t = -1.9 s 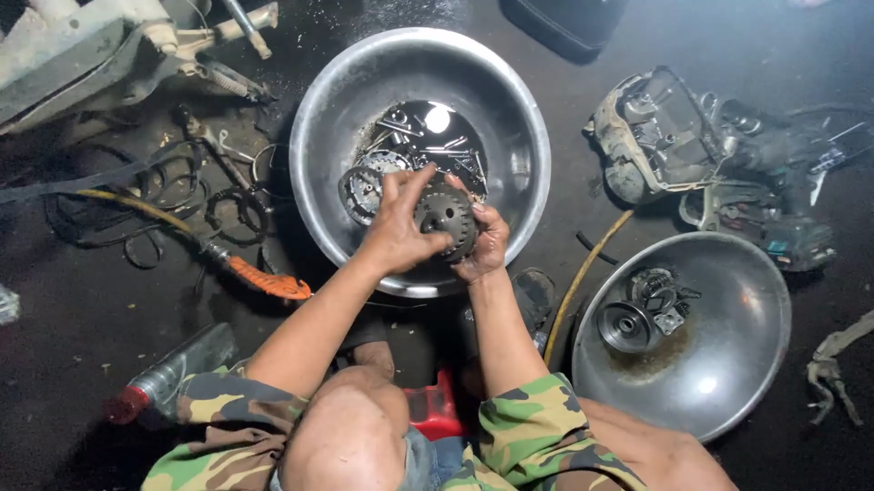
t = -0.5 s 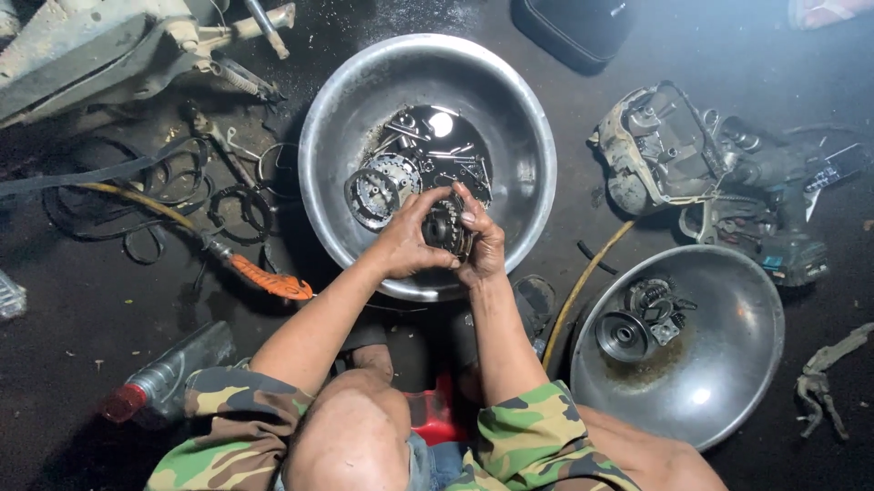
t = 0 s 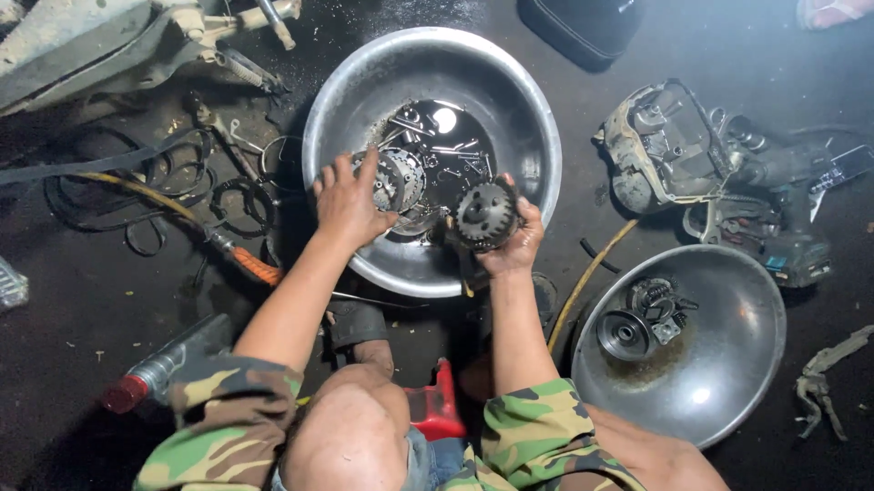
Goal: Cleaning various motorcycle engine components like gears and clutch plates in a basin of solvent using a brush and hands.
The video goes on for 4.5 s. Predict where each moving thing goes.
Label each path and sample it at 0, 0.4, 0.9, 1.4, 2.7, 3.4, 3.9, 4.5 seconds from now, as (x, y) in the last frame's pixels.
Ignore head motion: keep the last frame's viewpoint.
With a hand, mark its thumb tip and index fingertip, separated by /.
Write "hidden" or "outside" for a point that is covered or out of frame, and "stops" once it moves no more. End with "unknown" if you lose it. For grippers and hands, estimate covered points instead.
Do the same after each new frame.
toothed metal clutch hub: (485, 215) (464, 213) (464, 213) (461, 216) (470, 217) (417, 220) (470, 200) (477, 205)
black clutch friction ring: hidden hidden hidden hidden hidden (400, 218) (244, 188) (234, 197)
left hand: (394, 220)/(373, 151) (461, 239)/(442, 172) (383, 226)/(349, 161) (464, 261)/(466, 178) (427, 224)/(388, 161) (433, 266)/(405, 179) (308, 214)/(220, 165) (385, 200)/(376, 202)
right hand: (519, 201)/(506, 172) (506, 199)/(485, 170) (507, 192)/(474, 165) (487, 194)/(463, 175) (501, 198)/(487, 178) (456, 201)/(426, 190) (501, 191)/(488, 189) (488, 194)/(509, 190)

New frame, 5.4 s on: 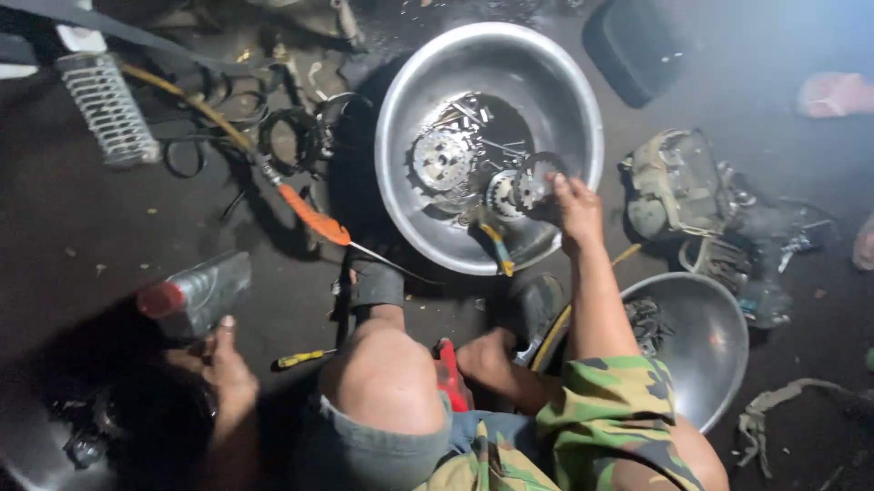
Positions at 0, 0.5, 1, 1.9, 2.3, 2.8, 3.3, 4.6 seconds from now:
stack of steel clutch plates: (541, 184) (509, 179) (528, 187) hidden hidden hidden (507, 162) (562, 125)
grey bottle with red cap: (198, 296) (274, 259) (435, 189) (426, 194) (412, 189) (406, 185) (385, 217) (213, 302)
orange air blow gun: (314, 218) (314, 218) (314, 218) (314, 218) (314, 218) (314, 218) hidden (249, 240)
left hand: (227, 321)/(168, 353) (287, 282)/(232, 249) (454, 178)/(479, 149) (472, 177)/(486, 152) (467, 179)/(480, 160) (465, 176)/(480, 156) (344, 245)/(362, 188) (256, 268)/(275, 235)
right hand: (557, 176)/(548, 176) (515, 182)/(517, 184) (500, 178)/(498, 172) (481, 180)/(485, 179) (477, 191)/(483, 189) (482, 185)/(481, 172) (500, 173)/(502, 158) (556, 146)/(560, 143)

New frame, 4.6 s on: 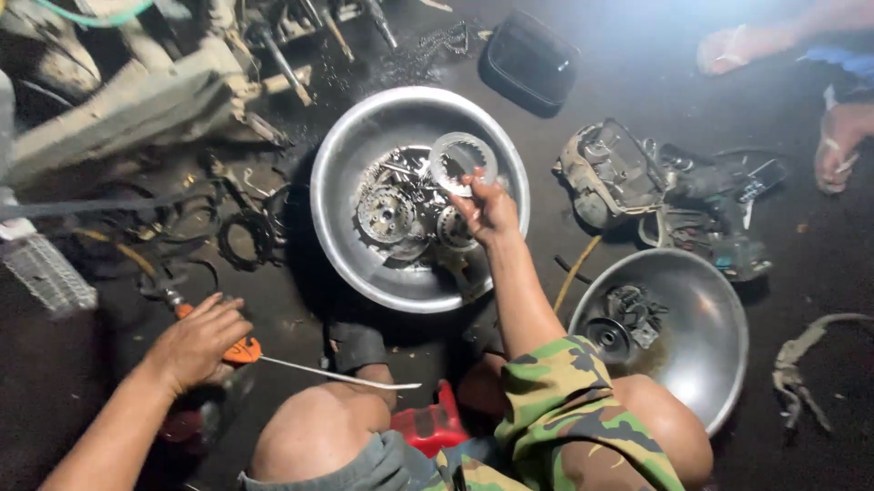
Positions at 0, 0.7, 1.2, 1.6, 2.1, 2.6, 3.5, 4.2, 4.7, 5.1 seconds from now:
toothed metal clutch hub: (456, 226) (456, 226) (456, 226) (456, 226) (456, 226) (456, 226) (456, 226) (524, 192) (486, 210) (481, 218)
stack of steel clutch plates: (462, 162) (450, 95) (419, 116) (448, 101) (426, 114) (670, 290) (626, 284) stops
orange air blow gun: (225, 341) (287, 239) (294, 228) (292, 245) (270, 245) (222, 330) (260, 298) stops
yellow and blue brush: (464, 277) (464, 277) (464, 277) (464, 277) (464, 277) (464, 277) (464, 277) (447, 195) (448, 203) (451, 196)
left hand: (238, 365)/(248, 329) (301, 239)/(284, 236) (309, 228)/(294, 230) (304, 247)/(289, 245) (282, 253)/(273, 231) (344, 380)/(336, 372) (382, 269)/(381, 254) (452, 203)/(453, 197) (468, 200)/(467, 184) (467, 192)/(458, 179)
right hand: (475, 178)/(478, 174) (451, 120)/(458, 111) (430, 134)/(433, 122) (464, 116)/(460, 110) (432, 128)/(440, 120) (689, 297)/(697, 283) (515, 234)/(504, 227) (538, 179)/(530, 183) (504, 177)/(470, 201) (493, 189)/(470, 212)

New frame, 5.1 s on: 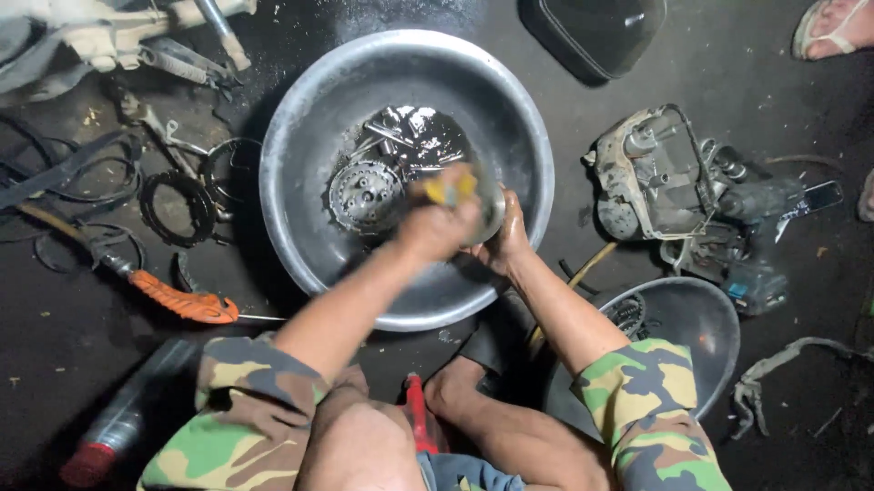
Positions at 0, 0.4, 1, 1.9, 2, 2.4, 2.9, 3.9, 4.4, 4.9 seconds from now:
toothed metal clutch hub: (481, 207) (491, 195) (484, 202) (497, 194) (494, 203) (499, 202) (496, 189) (494, 183) (487, 184) (484, 183)
yellow and blue brush: (448, 190) (454, 211) (453, 215) (472, 205) (468, 217) (480, 197) (483, 224) (445, 234) (428, 199) (454, 259)
left hand: (470, 189)/(462, 167) (476, 218)/(487, 195) (459, 235)/(478, 204) (470, 232)/(481, 205) (466, 230)/(481, 194) (486, 218)/(498, 194) (469, 237)/(485, 210) (459, 224)/(465, 200) (469, 197)/(467, 172) (465, 232)/(489, 226)
right hand: (504, 185)/(468, 199) (519, 183)/(499, 191) (516, 180)/(496, 189) (516, 170)/(497, 184) (517, 176)/(498, 186) (522, 175)/(500, 194) (528, 179)/(496, 150) (506, 149)/(531, 167) (518, 163)/(493, 167) (518, 174)/(508, 176)

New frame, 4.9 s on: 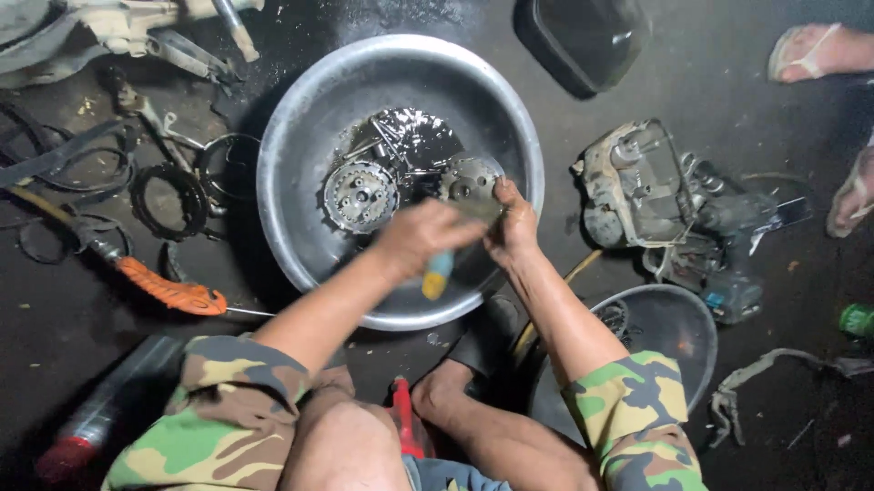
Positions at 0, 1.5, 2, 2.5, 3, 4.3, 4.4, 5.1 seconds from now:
toothed metal clutch hub: (472, 187) (472, 203) (488, 217) (478, 199) (478, 200) (482, 214) (459, 250) (420, 232)
grey bottle with red cap: (116, 405) (116, 405) (116, 405) (116, 405) (116, 405) (121, 394) (120, 377) (280, 350)
yellow and blue brush: (444, 259) (379, 209) (396, 207) (459, 172) (457, 192) (416, 220) stops
left hand: (455, 233)/(478, 227) (420, 191)/(413, 170) (445, 201)/(439, 178) (471, 210)/(457, 202) (456, 211)/(459, 195) (174, 385)/(107, 394) (172, 375)/(110, 384) (335, 319)/(291, 250)
right hand: (505, 178)/(496, 180) (491, 229)/(506, 173) (511, 193)/(501, 177) (496, 182)/(494, 169) (484, 188)/(485, 174) (516, 198)/(501, 194) (497, 247)/(472, 227) (480, 235)/(443, 203)

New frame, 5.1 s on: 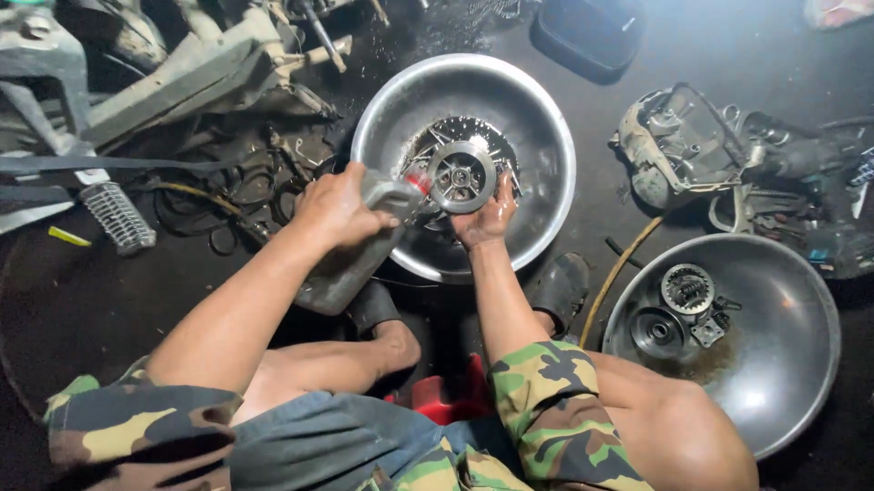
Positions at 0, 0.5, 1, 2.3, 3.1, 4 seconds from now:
toothed metal clutch hub: (460, 177) (464, 181) (462, 181) (466, 175) (466, 143) (440, 175)
grey bottle with red cap: (358, 243) (389, 223) (378, 229) (367, 235) (322, 230) (231, 346)
left hand: (395, 223)/(365, 180) (423, 217)/(402, 169) (410, 214)/(379, 179) (406, 219)/(381, 169) (319, 260)/(303, 209) (315, 262)/(314, 238)
right hand: (508, 172)/(476, 153) (492, 168)/(471, 160) (490, 173)/(474, 145) (484, 159)/(473, 161) (470, 154)/(485, 140) (451, 168)/(451, 177)

